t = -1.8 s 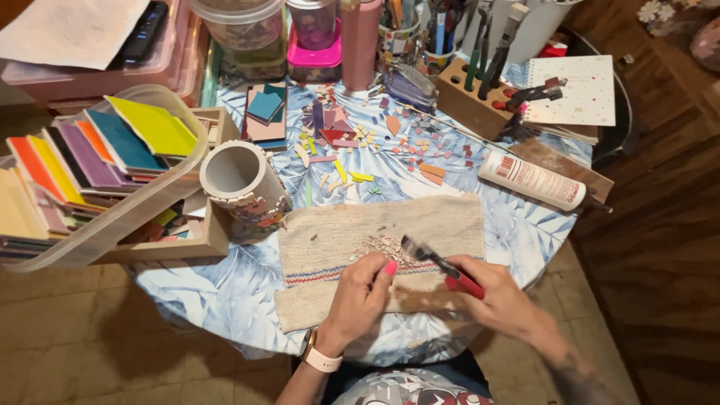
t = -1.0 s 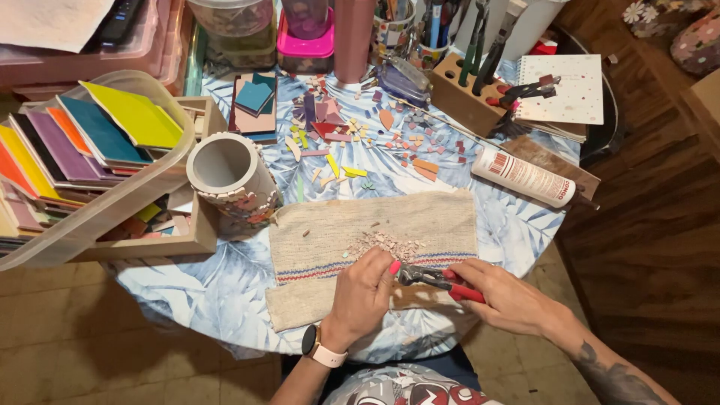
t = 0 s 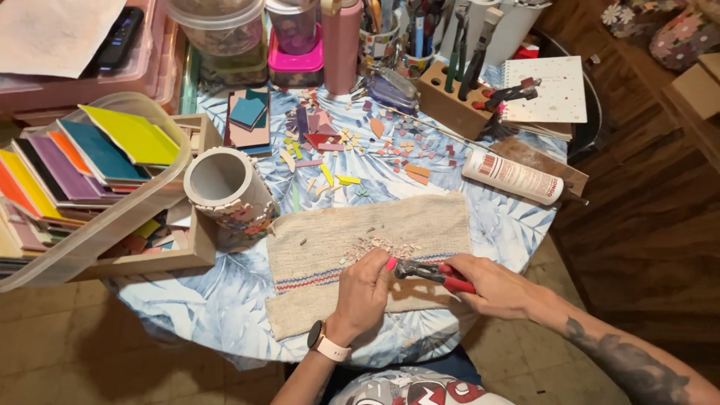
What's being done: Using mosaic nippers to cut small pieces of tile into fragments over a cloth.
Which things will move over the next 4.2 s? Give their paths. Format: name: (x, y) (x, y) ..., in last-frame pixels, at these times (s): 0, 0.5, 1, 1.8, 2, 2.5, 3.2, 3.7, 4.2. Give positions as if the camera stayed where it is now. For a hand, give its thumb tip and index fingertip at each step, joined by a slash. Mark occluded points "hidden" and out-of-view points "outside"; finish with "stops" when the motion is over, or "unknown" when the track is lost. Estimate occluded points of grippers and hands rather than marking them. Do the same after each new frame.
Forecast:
right hand: (447, 285)/(454, 284) (451, 281)/(460, 284) (458, 300)/(443, 273) (453, 300)/(444, 285) (450, 296)/(442, 289) (442, 303)/(437, 283) (449, 302)/(443, 294) (452, 303)/(452, 299) (448, 304)/(438, 284)

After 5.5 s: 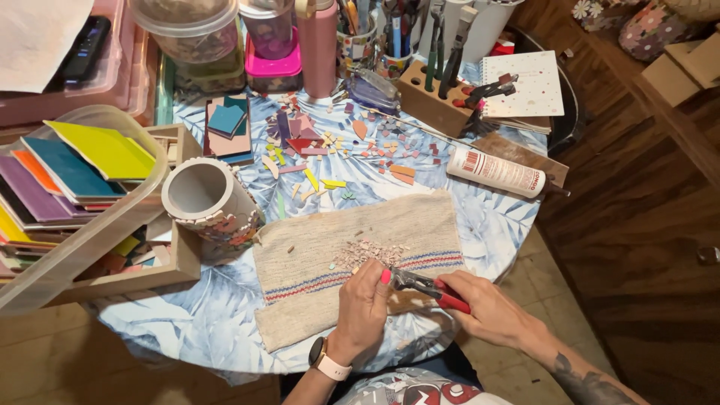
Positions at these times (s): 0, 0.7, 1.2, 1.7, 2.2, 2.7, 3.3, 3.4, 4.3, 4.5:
right hand: (446, 305)/(435, 285) (459, 304)/(454, 301) (459, 303)/(441, 284) (451, 299)/(441, 291) (449, 297)/(452, 295) (457, 306)/(432, 285) (451, 302)/(438, 293) (449, 302)/(439, 294) (447, 301)/(437, 291) (450, 305)/(433, 287)

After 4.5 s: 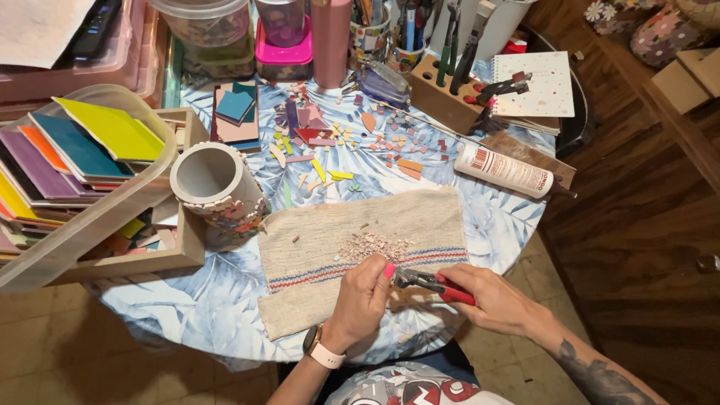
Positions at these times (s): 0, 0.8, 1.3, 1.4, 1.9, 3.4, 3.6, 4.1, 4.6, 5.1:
right hand: (454, 300)/(438, 282) (449, 296)/(448, 292) (451, 302)/(433, 277) (451, 302)/(434, 279) (447, 301)/(436, 281) (448, 303)/(438, 286) (451, 304)/(441, 289) (457, 303)/(442, 288) (455, 308)/(440, 283) (460, 298)/(448, 291)

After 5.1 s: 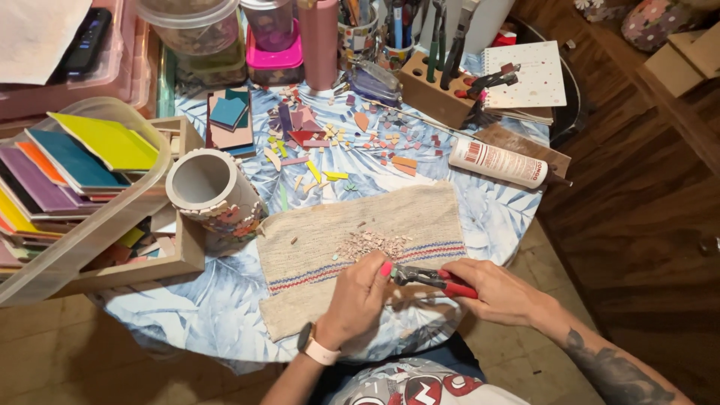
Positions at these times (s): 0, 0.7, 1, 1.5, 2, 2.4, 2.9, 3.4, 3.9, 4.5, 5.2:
right hand: (457, 292)/(446, 286) (454, 290)/(441, 281) (455, 291)/(436, 275) (448, 286)/(458, 291) (445, 290)/(433, 270) (456, 289)/(452, 285) (443, 292)/(433, 270) (453, 286)/(452, 287) (452, 293)/(435, 271) (449, 294)/(433, 270) (453, 290)/(443, 284)

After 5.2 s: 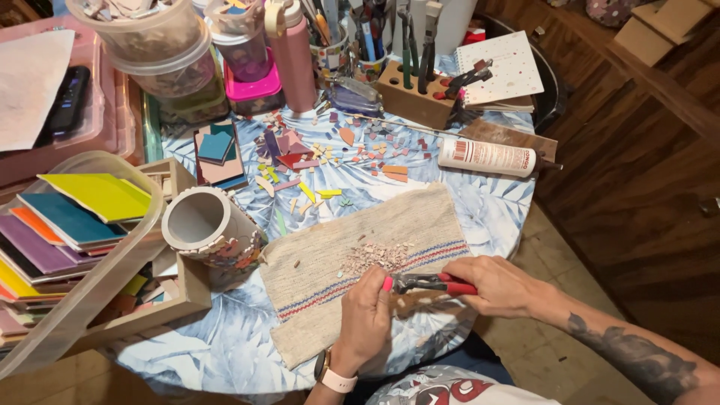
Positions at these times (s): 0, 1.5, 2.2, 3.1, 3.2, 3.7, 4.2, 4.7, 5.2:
red-handled tile nippers: (435, 282) (439, 282) (435, 231) (419, 221) stops
small green tile piece: hidden hidden hidden (348, 222) (346, 219) (339, 196) (331, 202) stops
left hand: (386, 280)/(386, 298) (388, 280)/(388, 298) (370, 243)/(369, 261) (344, 223)/(349, 239) (341, 221)/(353, 230) (348, 240)/(350, 236) (325, 230)/(319, 219) (325, 232)/(325, 212) (331, 228)/(323, 208)
right hand: (461, 290)/(450, 285) (457, 285)/(458, 287) (438, 254)/(453, 217) (350, 221)/(346, 215) (351, 219)/(345, 213) (349, 201)/(344, 194) (337, 210)/(332, 201) (343, 212)/(339, 205) (343, 214)/(334, 207)

